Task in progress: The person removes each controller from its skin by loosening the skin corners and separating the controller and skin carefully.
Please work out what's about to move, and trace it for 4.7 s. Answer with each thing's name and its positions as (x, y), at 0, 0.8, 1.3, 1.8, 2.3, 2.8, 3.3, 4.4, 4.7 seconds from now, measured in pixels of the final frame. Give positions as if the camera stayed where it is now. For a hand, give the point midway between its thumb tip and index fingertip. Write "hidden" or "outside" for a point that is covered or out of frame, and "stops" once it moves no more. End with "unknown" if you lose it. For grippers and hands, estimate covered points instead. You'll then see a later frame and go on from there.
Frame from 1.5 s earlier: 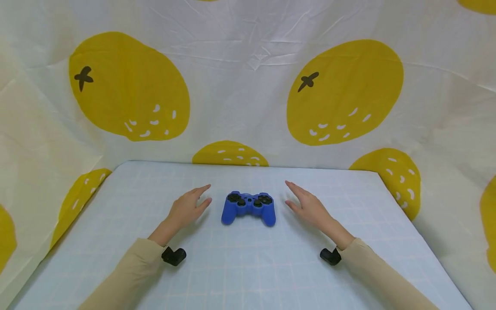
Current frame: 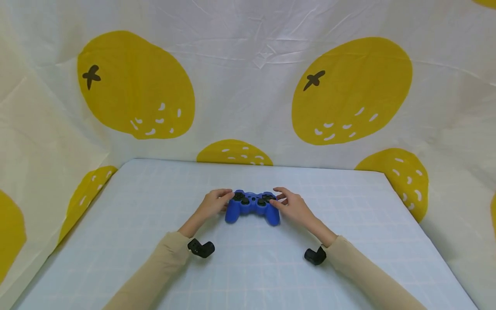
black game controller: (253, 202) (252, 203) (252, 202) (255, 196) stops
blue silicone controller skin: (253, 205) (252, 206) (252, 205) (255, 197) (255, 192) stops

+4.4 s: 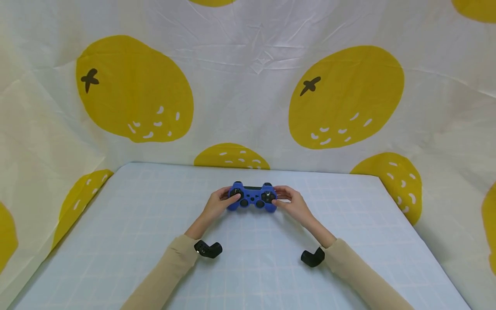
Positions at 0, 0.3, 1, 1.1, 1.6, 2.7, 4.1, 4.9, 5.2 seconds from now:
right hand: (272, 196) (275, 195) (272, 190) (270, 189) (262, 190) (257, 195) stops

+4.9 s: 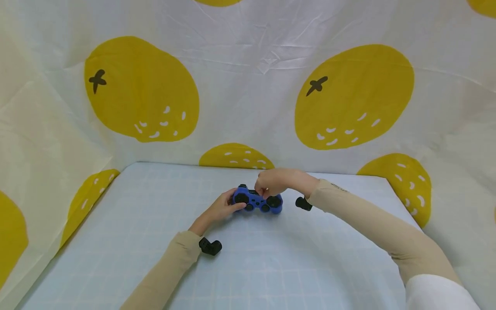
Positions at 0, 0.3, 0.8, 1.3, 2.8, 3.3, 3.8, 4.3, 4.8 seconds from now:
right hand: (263, 201) (262, 199) (261, 198) (262, 196) (271, 196) (276, 197) (279, 199) (279, 205) (283, 208)

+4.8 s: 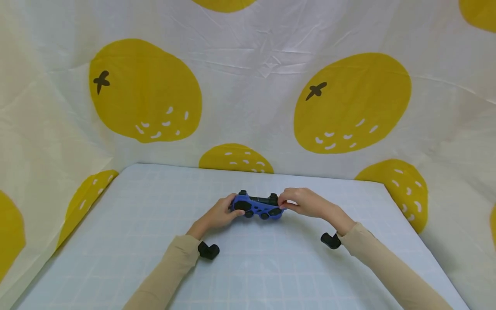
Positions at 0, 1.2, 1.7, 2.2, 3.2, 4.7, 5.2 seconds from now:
left hand: (243, 208) (243, 207) (243, 206) (243, 205) (240, 202) (254, 203) (252, 206)
right hand: (281, 210) (283, 219) (281, 217) (282, 210) (273, 196) (273, 199) (272, 200)

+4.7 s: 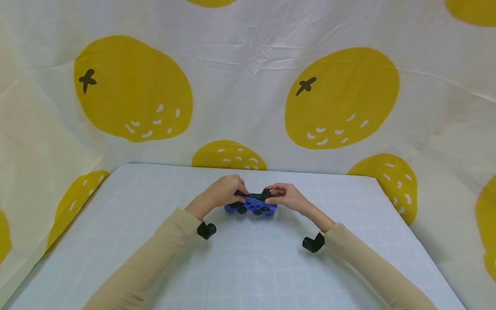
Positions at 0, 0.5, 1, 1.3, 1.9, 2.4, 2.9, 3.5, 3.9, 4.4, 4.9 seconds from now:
left hand: (246, 200) (244, 203) (246, 207) (247, 206) (248, 209) (249, 208) (249, 209) (247, 203) (246, 202) (240, 200) (234, 200)

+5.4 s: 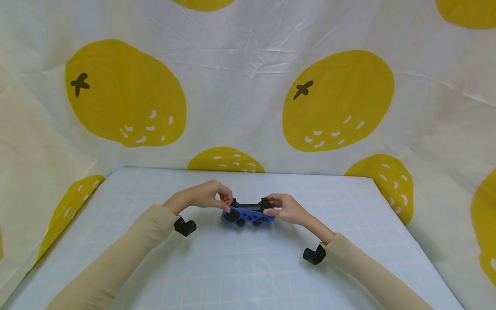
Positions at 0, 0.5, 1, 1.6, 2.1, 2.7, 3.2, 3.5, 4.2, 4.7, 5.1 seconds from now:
left hand: (226, 211) (225, 211) (221, 216) (219, 222) (219, 224) (216, 229) (214, 232) (217, 226) (219, 216) (222, 203) (230, 202)

